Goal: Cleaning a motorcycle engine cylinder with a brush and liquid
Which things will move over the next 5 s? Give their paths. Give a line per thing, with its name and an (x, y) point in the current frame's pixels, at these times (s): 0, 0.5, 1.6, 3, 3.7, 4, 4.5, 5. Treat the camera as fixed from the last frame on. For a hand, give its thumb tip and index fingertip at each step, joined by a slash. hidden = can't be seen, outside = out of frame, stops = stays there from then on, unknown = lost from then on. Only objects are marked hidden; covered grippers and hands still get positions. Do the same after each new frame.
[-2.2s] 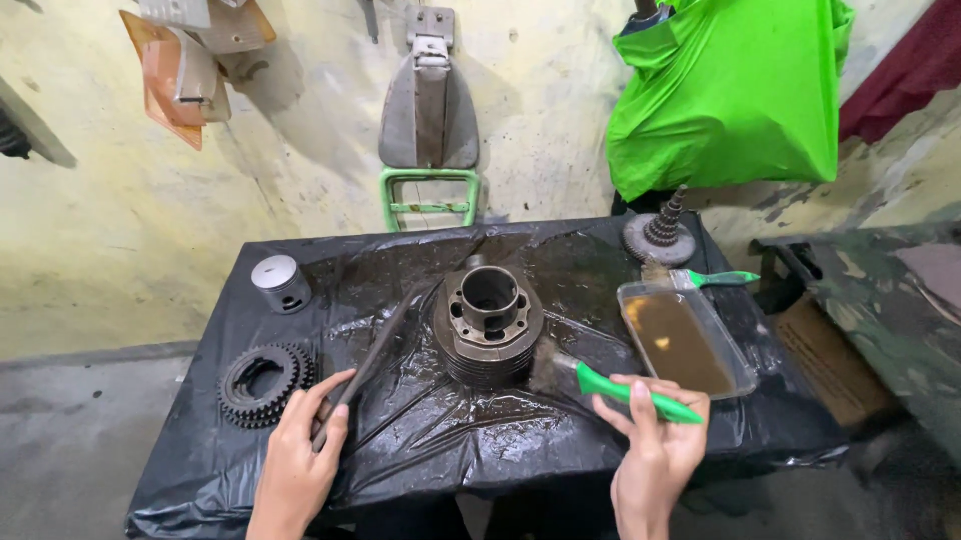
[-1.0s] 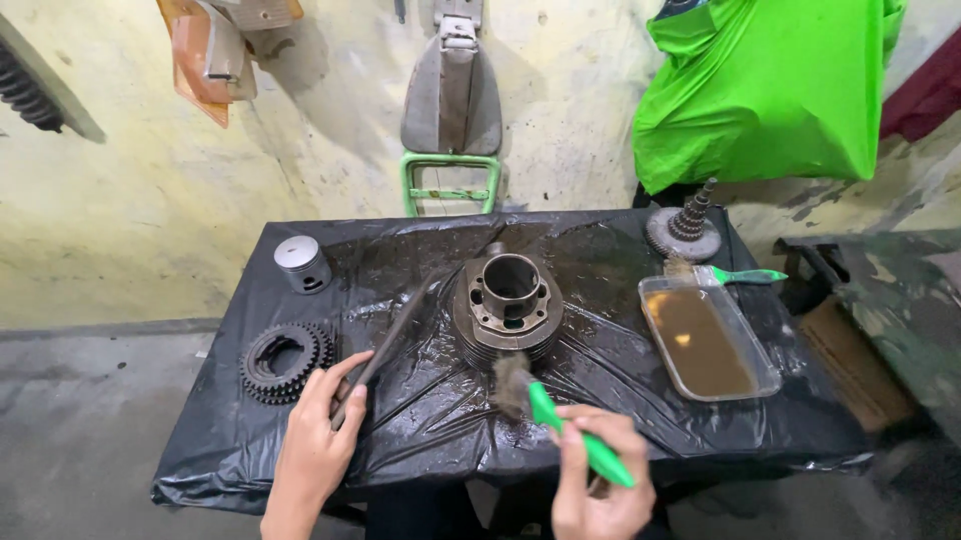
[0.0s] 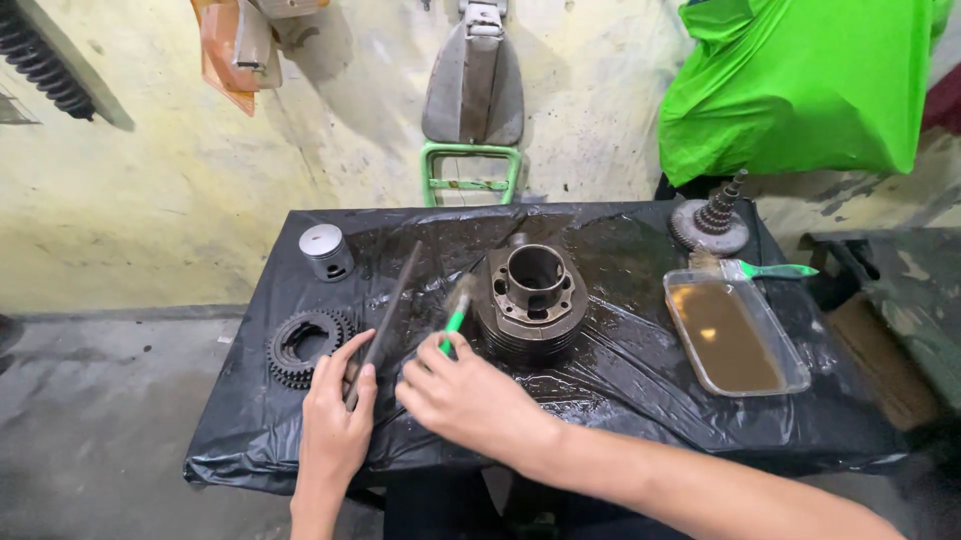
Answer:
green-handled paintbrush: (455, 320) (409, 387) (473, 209) (506, 196) (587, 212) (640, 267) (636, 256) (556, 347)
right hand: (419, 387)/(418, 381) (451, 378)/(415, 385) (453, 190)/(462, 190) (491, 177)/(498, 176) (592, 178)/(596, 181) (650, 232)/(657, 238) (651, 232)/(657, 238) (571, 345)/(573, 344)

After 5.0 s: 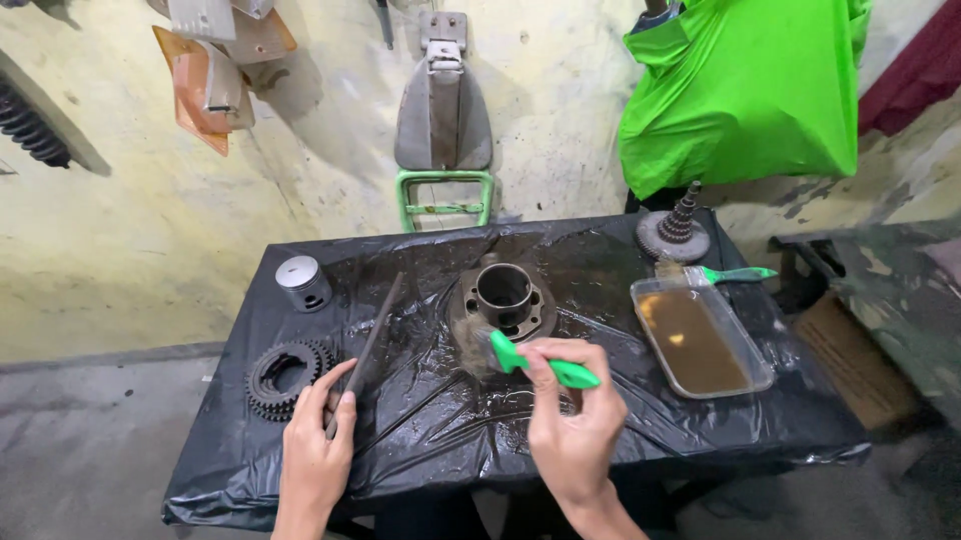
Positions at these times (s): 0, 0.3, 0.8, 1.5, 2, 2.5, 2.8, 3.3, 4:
green-handled paintbrush: (522, 360) (619, 356) (506, 398) (505, 401) (524, 406) (566, 401) (569, 409) (606, 386) (607, 378)
right hand: (536, 358)/(538, 356) (638, 348)/(640, 351) (525, 430)/(512, 444) (517, 442)/(498, 449) (535, 451)/(512, 454) (567, 432)/(556, 445) (574, 432)/(558, 449) (623, 404)/(628, 407) (632, 377)/(653, 377)

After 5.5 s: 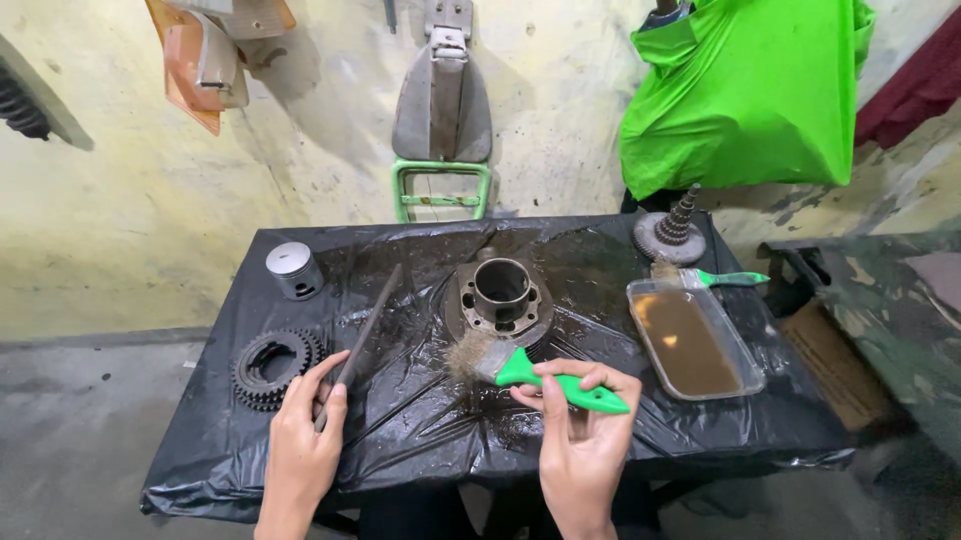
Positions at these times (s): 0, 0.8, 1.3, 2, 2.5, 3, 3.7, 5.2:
green-handled paintbrush: (533, 376) (542, 382) (622, 315) (586, 370) (612, 271) (595, 254) (582, 245) (524, 396)
right hand: (550, 384)/(581, 384) (558, 393)/(592, 402) (647, 306)/(677, 312) (616, 373)/(642, 378) (638, 257)/(666, 249) (616, 241)/(645, 232) (603, 229)/(625, 225) (539, 415)/(542, 412)

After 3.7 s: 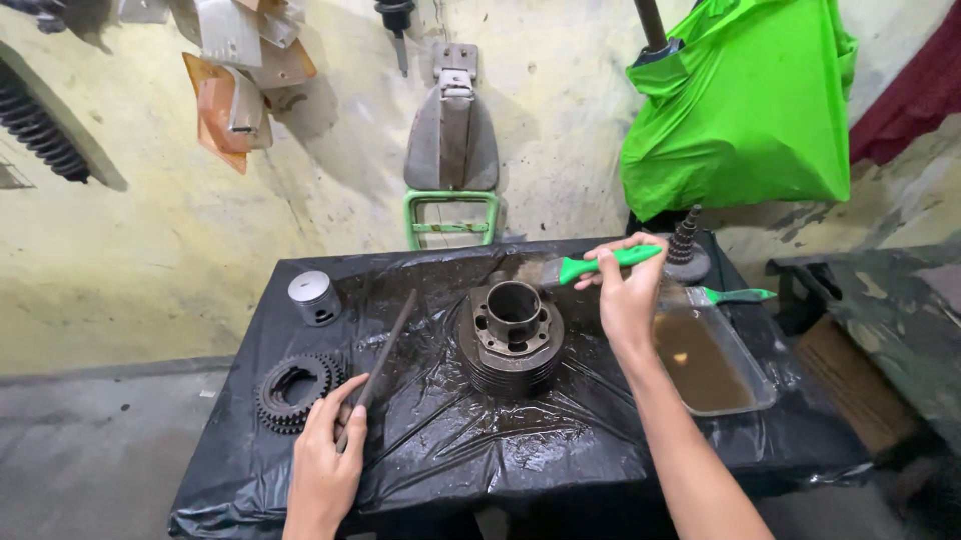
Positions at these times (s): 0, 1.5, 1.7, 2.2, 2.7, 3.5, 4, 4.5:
green-handled paintbrush: (587, 267) (537, 414) (599, 410) (514, 405) (445, 396) (488, 408) (558, 415) (601, 407)
right hand: (607, 251)/(628, 247) (552, 432)/(555, 429) (620, 415)/(628, 413) (519, 424)/(525, 422) (445, 426)/(419, 423) (511, 441)/(483, 440) (569, 420)/(573, 421) (613, 412)/(638, 412)

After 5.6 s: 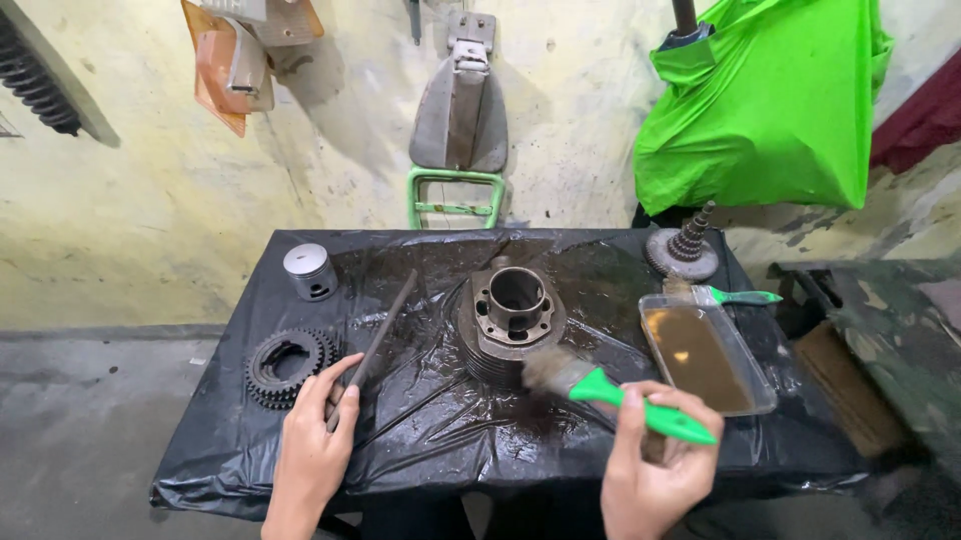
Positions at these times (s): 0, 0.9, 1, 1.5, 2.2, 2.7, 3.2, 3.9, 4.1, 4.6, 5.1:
green-handled paintbrush: (613, 395) (617, 354) (629, 329) (642, 314) (589, 251) (508, 211) (535, 207) (627, 319) (607, 258) (626, 373) (588, 278)
right hand: (633, 397)/(658, 403) (648, 326)/(659, 342) (656, 300)/(664, 316) (668, 286)/(682, 300) (602, 220)/(608, 211) (503, 179)/(507, 167) (540, 174)/(550, 166) (646, 293)/(659, 287) (624, 243)/(638, 237) (656, 384)/(672, 386) (611, 290)/(610, 293)

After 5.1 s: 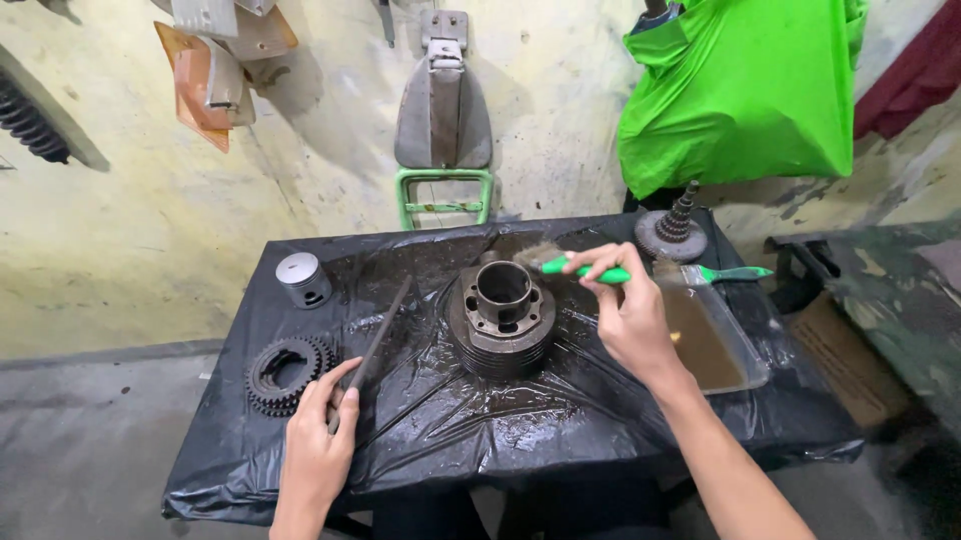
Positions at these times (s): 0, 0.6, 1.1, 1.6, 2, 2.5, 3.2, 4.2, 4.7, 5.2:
green-handled paintbrush: (571, 267) (554, 389) (474, 393) (569, 388) (586, 316) (580, 332) (588, 398) (570, 362) (604, 271) (624, 340)
right hand: (594, 277)/(592, 280) (589, 433)/(554, 450) (507, 437)/(477, 458) (596, 418)/(598, 442) (612, 345)/(603, 354) (611, 373)/(586, 376) (619, 416)/(628, 427) (592, 355)/(604, 352) (625, 256)/(635, 251) (655, 332)/(673, 330)

